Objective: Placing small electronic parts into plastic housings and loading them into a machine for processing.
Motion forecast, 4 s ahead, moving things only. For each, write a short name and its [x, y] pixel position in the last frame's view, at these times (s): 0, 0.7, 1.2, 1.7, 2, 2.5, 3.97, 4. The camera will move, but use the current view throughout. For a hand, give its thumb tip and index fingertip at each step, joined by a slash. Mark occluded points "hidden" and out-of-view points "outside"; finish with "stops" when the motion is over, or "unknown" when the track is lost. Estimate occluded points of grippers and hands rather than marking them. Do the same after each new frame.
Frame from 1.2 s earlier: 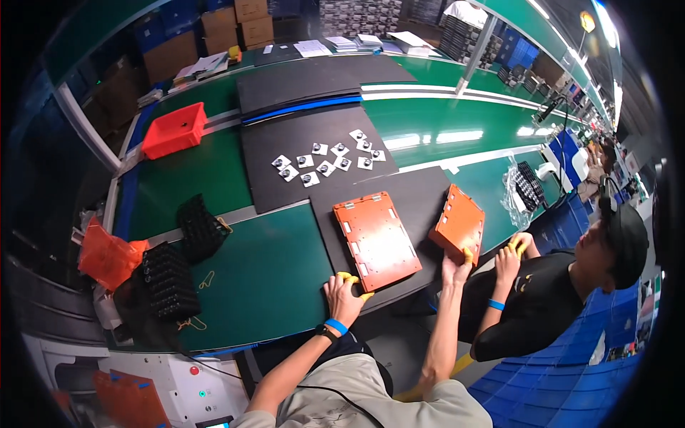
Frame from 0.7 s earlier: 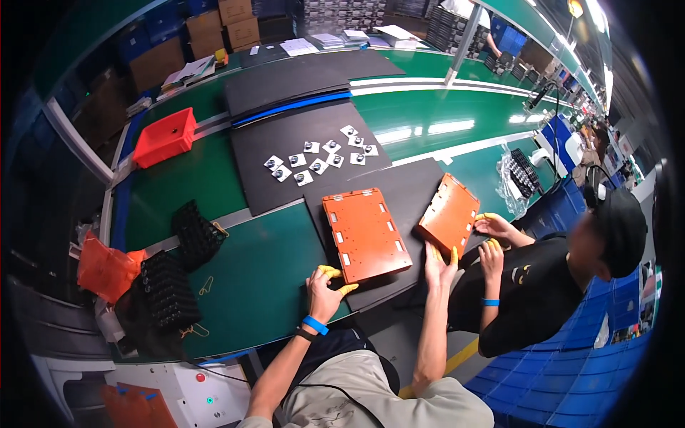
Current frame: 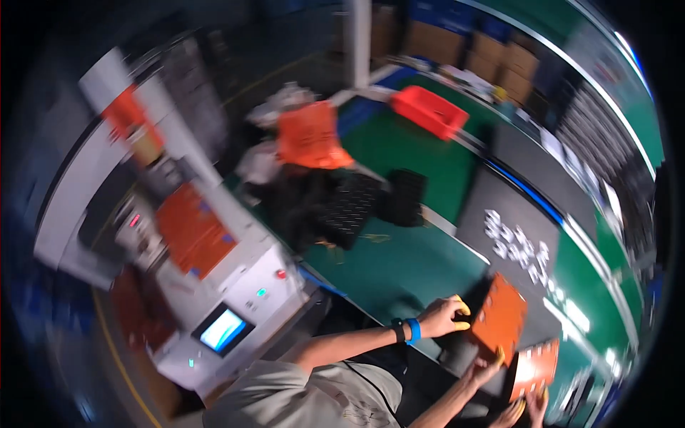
orange fixture box: [499, 318] [310, 201] [204, 256] [192, 255] [182, 241] [138, 292] [128, 311] [128, 312]
orange fixture box: [139, 308] [139, 308] [137, 306] [132, 306] [132, 315] [171, 407] [176, 400] [177, 401]
left hand: [463, 323]/[462, 309] [164, 343]/[163, 336] [152, 328]/[154, 325] [133, 322]/[134, 313] [153, 339]/[144, 332] outside/[197, 417] outside/[201, 423] outside/[202, 423]
right hand: [499, 351]/[497, 342] [386, 236]/[369, 219] [257, 263]/[245, 242] [242, 261]/[233, 238] [235, 252]/[222, 230] [160, 285]/[155, 274] [140, 321]/[139, 315] [141, 320]/[139, 314]

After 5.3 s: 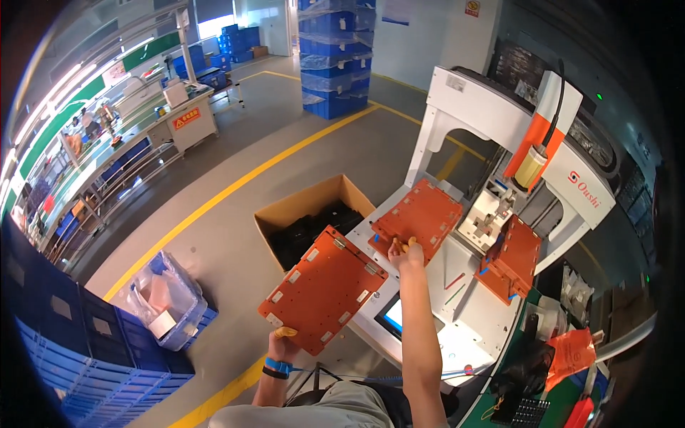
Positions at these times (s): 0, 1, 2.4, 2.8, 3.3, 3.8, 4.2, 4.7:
orange fixture box: [323, 290] [368, 313] outside outside outside outside outside outside
left hand: [289, 331]/[295, 309] [313, 327]/[331, 316] outside outside outside outside outside [518, 386]/[509, 388]
right hand: [411, 237]/[404, 238] [365, 326]/[367, 310] outside outside outside outside outside outside

